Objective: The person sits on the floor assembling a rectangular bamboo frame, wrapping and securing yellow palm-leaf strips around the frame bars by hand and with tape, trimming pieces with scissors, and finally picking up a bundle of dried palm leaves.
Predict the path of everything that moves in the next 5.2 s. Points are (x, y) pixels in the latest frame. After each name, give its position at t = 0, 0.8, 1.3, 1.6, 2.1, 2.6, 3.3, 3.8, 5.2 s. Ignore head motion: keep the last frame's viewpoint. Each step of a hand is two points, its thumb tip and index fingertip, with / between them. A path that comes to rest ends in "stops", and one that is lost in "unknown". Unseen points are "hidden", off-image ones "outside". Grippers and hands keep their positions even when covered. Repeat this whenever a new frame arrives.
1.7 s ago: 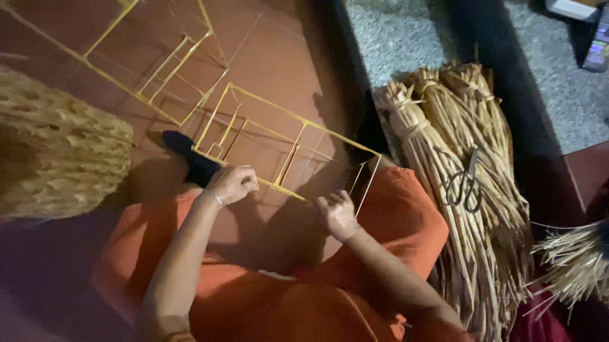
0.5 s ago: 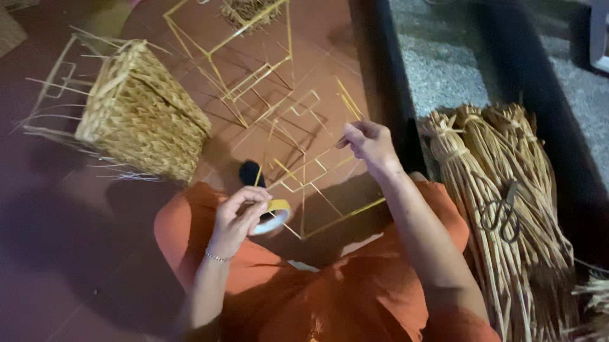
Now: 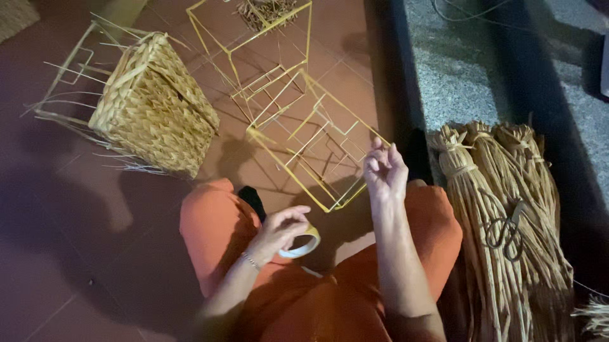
yellow-taped rectangular frame: (319, 141) (323, 129) (321, 132) (327, 125) (327, 125) (327, 125) (327, 125) (327, 125) (309, 116)
roll of yellow tape: (299, 241) (284, 200) (285, 203) (295, 202) (311, 214) (328, 216) (334, 209) (337, 186) hidden
left hand: (303, 225)/(304, 226) (286, 176)/(286, 177) (280, 192)/(280, 192) (294, 197)/(291, 194) (308, 212)/(306, 208) (323, 212)/(328, 208) (340, 225)/(336, 190) (333, 198)/(333, 171) (301, 179)/(277, 179)
right hand: (395, 145)/(383, 142) (371, 174)/(362, 178) (461, 238)/(448, 239) (439, 213)/(430, 211) (438, 230)/(435, 223) (417, 234)/(418, 222) (357, 197)/(357, 195) (363, 173)/(366, 175) (378, 161)/(387, 158)

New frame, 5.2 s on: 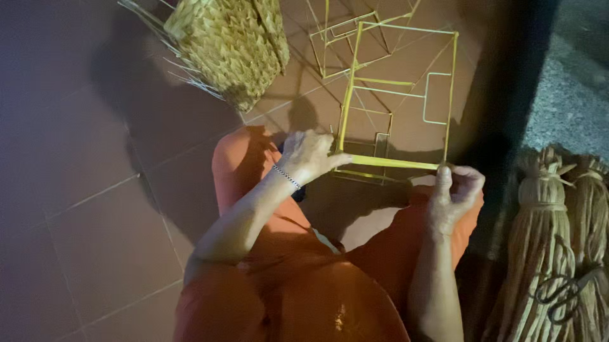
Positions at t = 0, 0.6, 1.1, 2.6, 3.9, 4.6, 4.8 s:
yellow-taped rectangular frame: (395, 103) (398, 125) (396, 169) (401, 103) (406, 105) stops
black-handled metal scissors: (568, 293) (568, 293) (568, 293) (580, 308) (375, 227) (373, 208) (372, 209)
left hand: (352, 162)/(327, 151) (344, 166)/(335, 153) (337, 176)/(338, 173) (323, 176)/(325, 169) (348, 172)/(335, 164) (347, 177)/(344, 172) (347, 177)/(345, 171)
right hand: (445, 170)/(457, 171) (442, 177)/(446, 180) (430, 185)/(433, 184) (529, 294)/(541, 310) (364, 251)/(358, 217) (361, 228)/(358, 202) (357, 219)/(358, 199)

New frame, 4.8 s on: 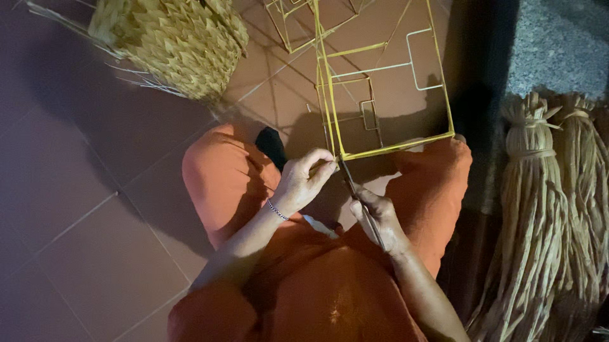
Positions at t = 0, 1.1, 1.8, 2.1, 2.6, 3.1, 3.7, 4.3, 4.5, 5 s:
yellow-taped rectangular frame: (383, 81) (383, 81) (382, 72) (384, 74) (395, 116) (420, 74) (425, 76) (429, 91) stops
roll of yellow tape: hidden hidden (339, 184) (348, 172) (290, 150) (284, 86) (340, 171) (391, 197) (396, 196) (409, 192)
black-handled metal scissors: (361, 202) (354, 201) (583, 247) (556, 241) (600, 260) stops
left hand: (333, 166)/(331, 161) (329, 172)/(326, 171) (341, 175)/(338, 172) (349, 159)/(346, 155) (307, 136)/(305, 134) (282, 71)/(279, 66) (336, 168)/(336, 165) (383, 202)/(390, 194) (385, 204)/(392, 198) (391, 218)/(395, 199)
right hand: (349, 204)/(348, 183) (340, 204)/(339, 176) (585, 245)/outside (555, 243)/(571, 241) (483, 119)/(504, 98) (474, 122)/(460, 119) (390, 148)/(389, 136) (391, 201)/(398, 191) (398, 203)/(401, 201) (439, 176)/(440, 177)

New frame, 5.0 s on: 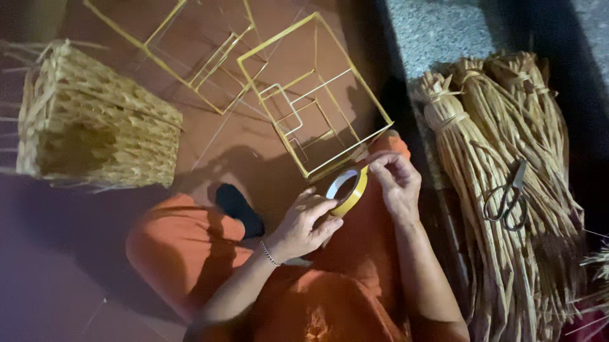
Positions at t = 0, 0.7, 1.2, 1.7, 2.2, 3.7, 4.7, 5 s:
yellow-taped rectangular frame: (314, 100) (307, 97) (306, 95) (306, 97) (307, 97) (313, 97) (297, 103) (291, 107)
roll of yellow tape: (346, 191) (351, 164) (337, 168) (274, 192) (277, 175) hidden (290, 169) (283, 174)
left hand: (340, 221)/(337, 202) (354, 178)/(354, 165) (339, 186)/(337, 176) (295, 183)/(282, 185) (291, 175)/(279, 165) (307, 170)/(304, 169) (303, 175)/(298, 173) (296, 176)/(290, 176)
right hand: (376, 166)/(377, 166) (384, 128)/(386, 129) (382, 127)/(391, 122) (382, 127)/(391, 124) (382, 127)/(390, 124) (369, 149)/(370, 145) (355, 131)/(351, 132) (332, 150)/(346, 127)

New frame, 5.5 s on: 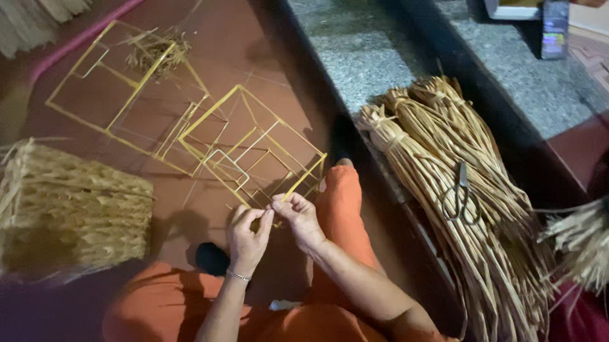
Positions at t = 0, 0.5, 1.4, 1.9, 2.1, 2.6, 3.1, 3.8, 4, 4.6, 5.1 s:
yellow-taped rectangular frame: (253, 154) (239, 164) (259, 155) (264, 148) (261, 147) (259, 145) (259, 144) (259, 144) (259, 144) (261, 144) (233, 158)
roll of yellow tape: hidden hidden (246, 232) (252, 228) (250, 228) (251, 232) (251, 232) (274, 244) (270, 235) (278, 214) (211, 231)
black-handled metal scissors: (461, 195) (461, 195) (485, 191) (348, 237) (309, 257) (289, 247) (290, 241) (385, 201) (452, 171) (472, 184) (452, 176)
left hand: (270, 212)/(262, 216) (245, 225)/(240, 227) (253, 230)/(237, 205) (262, 219)/(250, 219) (260, 223)/(254, 221) (259, 225)/(255, 226) (261, 226)/(259, 227) (272, 242)/(266, 242) (270, 235)/(265, 234) (273, 210)/(268, 212) (204, 210)/(204, 212)
right hand: (276, 203)/(275, 201) (418, 185)/(419, 183) (471, 189)/(490, 183) (356, 229)/(341, 238) (316, 259)/(305, 248) (290, 259)/(286, 234) (291, 245)/(287, 231) (387, 199)/(382, 182) (452, 171)/(456, 160) (459, 176)/(477, 176) (294, 123)/(294, 97)

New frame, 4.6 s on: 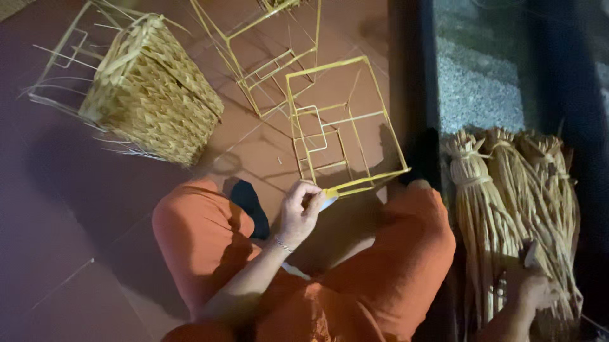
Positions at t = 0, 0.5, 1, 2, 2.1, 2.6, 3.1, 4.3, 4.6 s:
yellow-taped rectangular frame: (345, 128) (309, 127) (311, 119) (298, 133) (301, 135) (293, 134) stops
roll of yellow tape: (324, 199) (255, 181) (257, 169) (217, 174) (220, 178) (242, 173) hidden (240, 157) (249, 159)
black-handled metal scissors: (521, 271) (512, 257) stops
left hand: (322, 194)/(317, 194) (258, 160)/(257, 161) (259, 150)/(258, 150) (202, 155)/(202, 154) (206, 157)/(206, 157) (239, 163)/(238, 158) (267, 180)/(268, 168) (266, 154)/(241, 147) (259, 150)/(244, 153)
right hand: (508, 255)/(528, 265) (384, 124)/(399, 98) (348, 55)/(351, 48) (308, 188)/(306, 180) (308, 193)/(308, 186) (311, 208)/(311, 206) (282, 174)/(280, 168) (326, 137)/(329, 135) (336, 133)/(339, 132)

